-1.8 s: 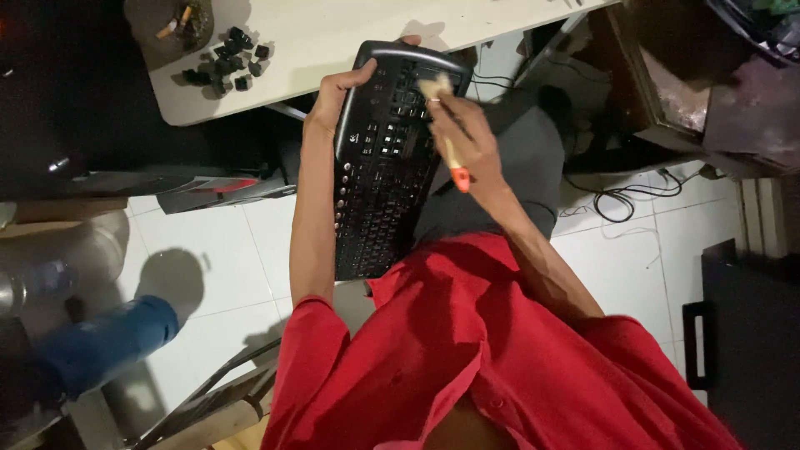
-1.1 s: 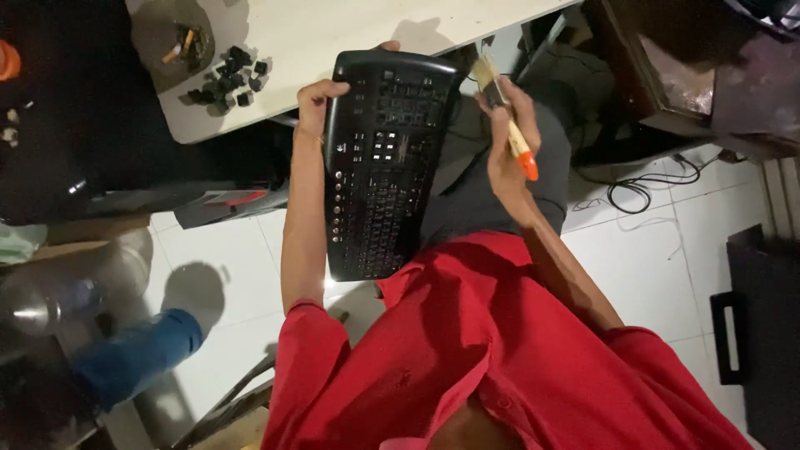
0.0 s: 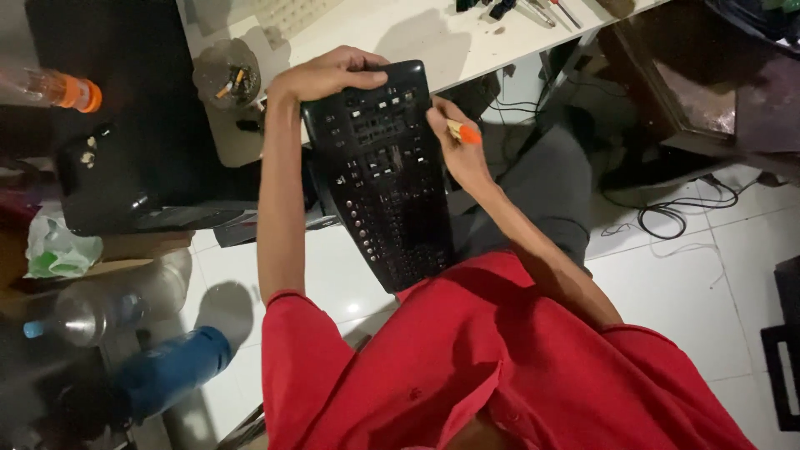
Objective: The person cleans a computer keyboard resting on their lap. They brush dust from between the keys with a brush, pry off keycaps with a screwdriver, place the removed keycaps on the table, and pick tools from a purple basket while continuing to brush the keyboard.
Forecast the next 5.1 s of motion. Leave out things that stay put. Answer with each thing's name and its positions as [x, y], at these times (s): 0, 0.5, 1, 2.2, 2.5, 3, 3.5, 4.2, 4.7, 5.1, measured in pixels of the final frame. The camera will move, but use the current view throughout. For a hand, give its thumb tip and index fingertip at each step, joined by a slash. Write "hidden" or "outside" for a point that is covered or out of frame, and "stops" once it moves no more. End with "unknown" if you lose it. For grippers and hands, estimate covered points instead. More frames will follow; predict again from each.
black computer keyboard: [388, 175] [399, 176] [399, 177] [406, 176] [408, 179] [400, 179] stops
wooden paintbrush with orange tip: [458, 127] [481, 144] [450, 164] [446, 147] [430, 152] [421, 154] [450, 144] [405, 157] [427, 147] [432, 147]
left hand: [384, 80]/[404, 83] [407, 78]/[429, 65] [406, 80]/[428, 64] [421, 75]/[441, 64] [423, 77]/[445, 66] [412, 81]/[436, 69] [404, 82]/[427, 71] stops
right hand: [434, 114]/[420, 101] [465, 138]/[471, 109] [434, 166]/[435, 137] [435, 139]/[430, 103] [413, 158]/[409, 123] [407, 148]/[411, 128] [442, 128]/[440, 102] [392, 150]/[385, 125] [417, 152]/[437, 139] [418, 120]/[436, 136]

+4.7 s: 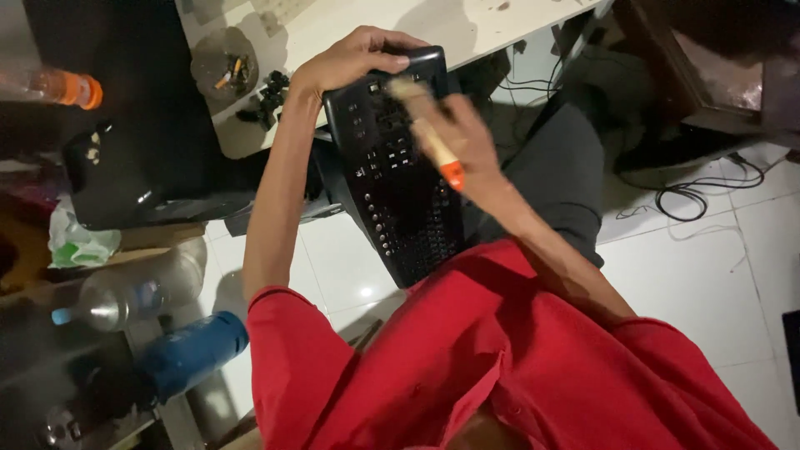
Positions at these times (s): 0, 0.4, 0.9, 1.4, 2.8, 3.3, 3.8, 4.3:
wooden paintbrush with orange tip: [429, 135] [434, 135] [446, 130] [407, 141] [487, 54] [475, 6] [446, 25] [400, 40]
left hand: [408, 65]/[430, 52] [405, 66]/[430, 53] [407, 67]/[430, 53] [408, 67]/[432, 55] [412, 69]/[437, 59] [409, 72]/[437, 59] [416, 85]/[435, 68] [413, 81]/[425, 67]
right hand: [418, 141]/[439, 126] [419, 107]/[439, 123] [451, 160]/[452, 123] [392, 139]/[383, 102] [454, 59]/[452, 52] [464, 23]/[470, 15] [433, 51]/[451, 56] [412, 63]/[418, 20]

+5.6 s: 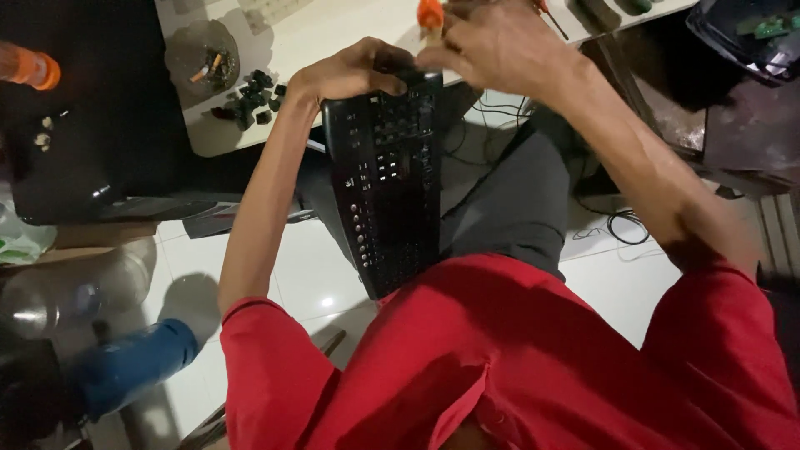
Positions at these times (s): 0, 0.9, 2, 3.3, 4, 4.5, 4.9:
wooden paintbrush with orange tip: [431, 35] [424, 62] [436, 22] stops
small screwdriver with amber handle: [545, 9] [545, 9] [545, 9] [483, 83] [480, 91] [464, 94] [455, 97]
left hand: [408, 88]/[422, 80] [408, 87]/[425, 71] [392, 86]/[411, 69] [416, 82]/[436, 71] [416, 81]/[434, 74] [424, 79]/[441, 72] [433, 79]/[457, 82]
right hand: [421, 59]/[452, 50] [417, 78]/[439, 54] [425, 22]/[447, 2] [452, 81]/[456, 75] [450, 86]/[457, 79] [448, 90]/[440, 83] [465, 88]/[453, 78]

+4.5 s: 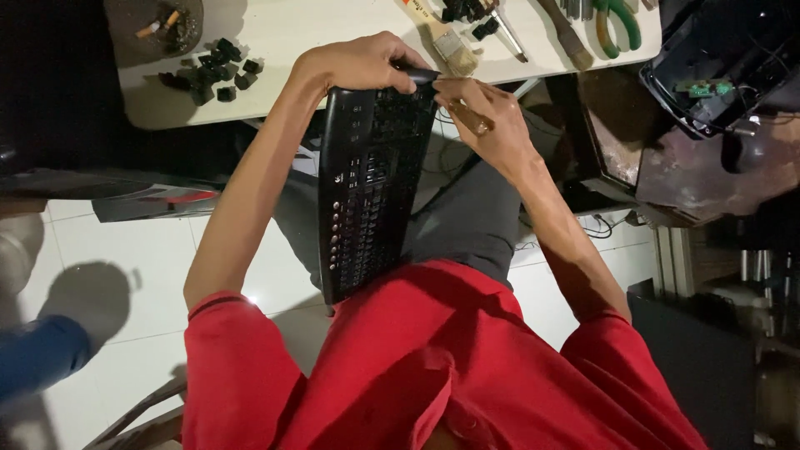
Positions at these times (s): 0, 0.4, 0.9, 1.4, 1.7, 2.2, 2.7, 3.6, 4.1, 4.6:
black computer keyboard: [371, 184] [380, 185] [382, 186] [374, 184] [357, 182] [351, 184] [353, 183] [366, 183] [348, 188] [341, 187]
small screwdriver with amber handle: [462, 110] [448, 111] [494, 93] [501, 97] [503, 94] [461, 129] [458, 129] [459, 90] [538, 16] hidden
left hand: [419, 87]/[434, 83] [429, 89]/[451, 96] [439, 92]/[448, 89] [422, 93]/[439, 76] [392, 94]/[412, 74] [392, 98]/[409, 77] [393, 92]/[387, 83] [411, 88]/[377, 88] [369, 95]/[379, 92] [344, 97]/[354, 82]
right hand: [445, 103]/[442, 96] [458, 103]/[450, 92] [474, 95]/[481, 90] [468, 94]/[482, 91] [469, 92]/[477, 86] [427, 115]/[435, 108] [426, 110]/[437, 110] [443, 84]/[443, 80] [534, 27]/[534, 11] [534, 28]/[555, 36]

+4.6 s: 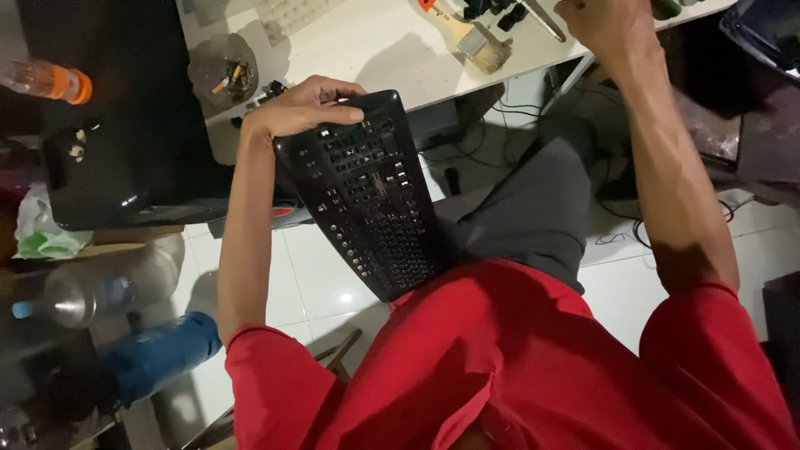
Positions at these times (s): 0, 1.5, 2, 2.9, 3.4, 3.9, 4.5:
black computer keyboard: [369, 198] [383, 193] [375, 191] [380, 191] [391, 188] stops
wooden paintbrush with orange tip: [460, 32] [460, 32] [460, 32] [460, 32] [448, 28] [464, 50] [443, 88]
small screwdriver with amber handle: hidden [475, 100] hidden hidden [550, 10] stops
left hand: [359, 116]/[374, 99] [404, 111]/[413, 112] [371, 124]/[383, 80] [389, 116]/[399, 105] [413, 103]/[419, 97] [415, 102]/[439, 80] [429, 98]/[402, 98]
right hand: [566, 2]/[588, 6] [438, 99]/[443, 95] [544, 11]/outside [502, 39]/[506, 28] [479, 50]/[467, 23] [441, 59]/[441, 43] [448, 87]/[452, 76]

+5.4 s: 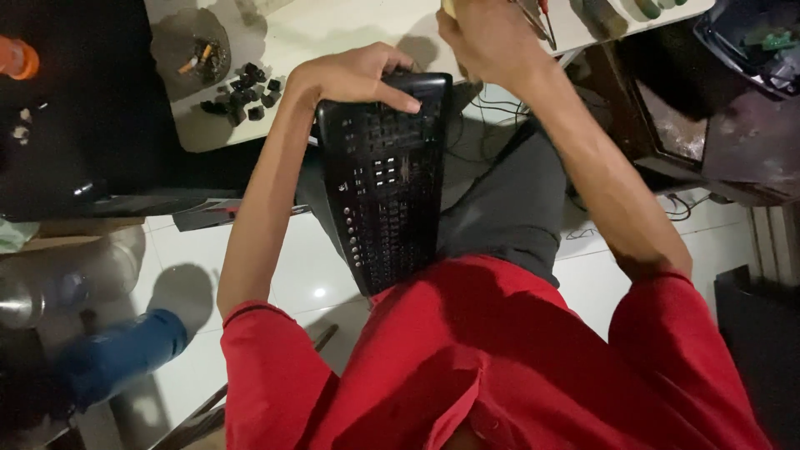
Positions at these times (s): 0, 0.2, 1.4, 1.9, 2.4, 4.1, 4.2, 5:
black computer keyboard: [385, 183] [378, 186] [378, 180] [381, 183] [377, 191] [379, 148] [379, 146] [386, 136]
wooden paintbrush with orange tip: [424, 24] [422, 15] [440, 21] stops
small screwdriver with amber handle: [544, 8] [544, 8] [550, 4] outside outside stops
left hand: [419, 107]/[421, 78] [407, 111]/[418, 93] [397, 100]/[406, 78] [407, 104]/[415, 90] [401, 102]/[411, 91] [395, 49]/[397, 55] [395, 50]/[398, 56] [399, 42]/[402, 51]

